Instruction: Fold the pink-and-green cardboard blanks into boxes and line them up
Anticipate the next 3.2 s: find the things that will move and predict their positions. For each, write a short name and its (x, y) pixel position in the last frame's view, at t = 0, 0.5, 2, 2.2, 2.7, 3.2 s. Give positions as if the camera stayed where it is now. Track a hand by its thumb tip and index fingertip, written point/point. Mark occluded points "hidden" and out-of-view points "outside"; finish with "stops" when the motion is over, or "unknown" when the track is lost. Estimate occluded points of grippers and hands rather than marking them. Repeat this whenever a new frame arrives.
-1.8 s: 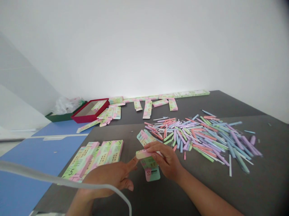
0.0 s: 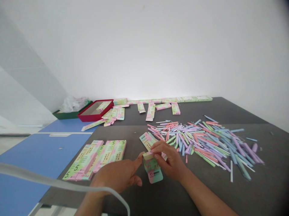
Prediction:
left hand: (137, 181)/(143, 158) (138, 183)/(144, 157) (140, 182)/(143, 170) (140, 182)/(142, 171) stops
right hand: (156, 154)/(152, 155) (156, 152)/(151, 155) (153, 157)/(146, 157) (155, 158)/(146, 157) (154, 163)/(146, 156) (154, 162)/(146, 157)

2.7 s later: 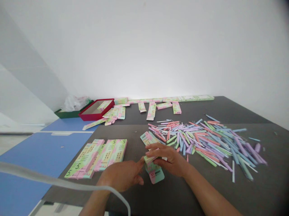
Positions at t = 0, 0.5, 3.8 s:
pink-and-green cardboard box: (153, 166) (152, 167) (158, 149)
left hand: (138, 181)/(141, 171) (138, 181)/(142, 172) (153, 160)/(155, 156)
right hand: (154, 162)/(147, 156) (155, 162)/(147, 156) (160, 145)/(161, 134)

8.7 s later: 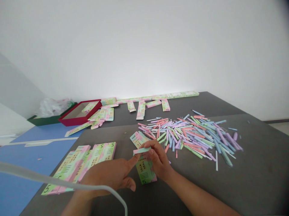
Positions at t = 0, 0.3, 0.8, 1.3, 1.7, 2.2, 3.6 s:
pink-and-green cardboard box: (145, 167) (147, 170) (146, 163) (143, 161) (141, 163) stops
left hand: (133, 187)/(139, 157) (130, 183)/(140, 153) (131, 168)/(134, 138) (140, 169)/(144, 141) (139, 172)/(146, 150) (140, 173)/(143, 161) unknown
right hand: (150, 150)/(145, 149) (150, 147)/(147, 146) (154, 141)/(153, 140) (151, 148)/(148, 144) (148, 152)/(141, 152) (146, 153)/(147, 151) (142, 165)/(137, 156)

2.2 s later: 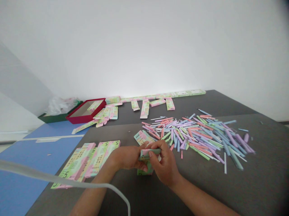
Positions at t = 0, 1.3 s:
right hand: (151, 153)/(152, 150) (147, 165)/(142, 156)

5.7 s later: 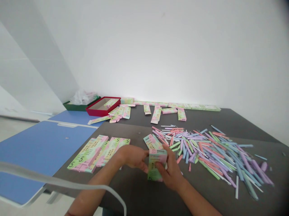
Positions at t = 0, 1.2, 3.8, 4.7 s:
pink-and-green cardboard box: (157, 165) (142, 154) stops
pink-and-green cardboard box blank: (153, 143) (153, 144) (161, 149) (157, 152)
right hand: (159, 162)/(163, 146) (153, 149)/(156, 144) (152, 154)/(151, 151) (158, 154)/(157, 142)

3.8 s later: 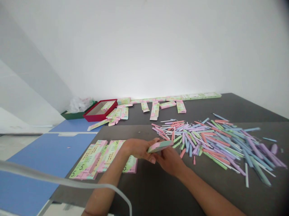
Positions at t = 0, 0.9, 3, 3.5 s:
pink-and-green cardboard box blank: (160, 146) (156, 150) (155, 157) (156, 157)
left hand: (155, 168)/(159, 140) (154, 166)/(157, 160) (133, 190)/(146, 164) (134, 186)/(145, 174)
right hand: (152, 153)/(151, 150) (156, 153)/(154, 141) (159, 157)/(156, 144) (162, 151)/(155, 145)

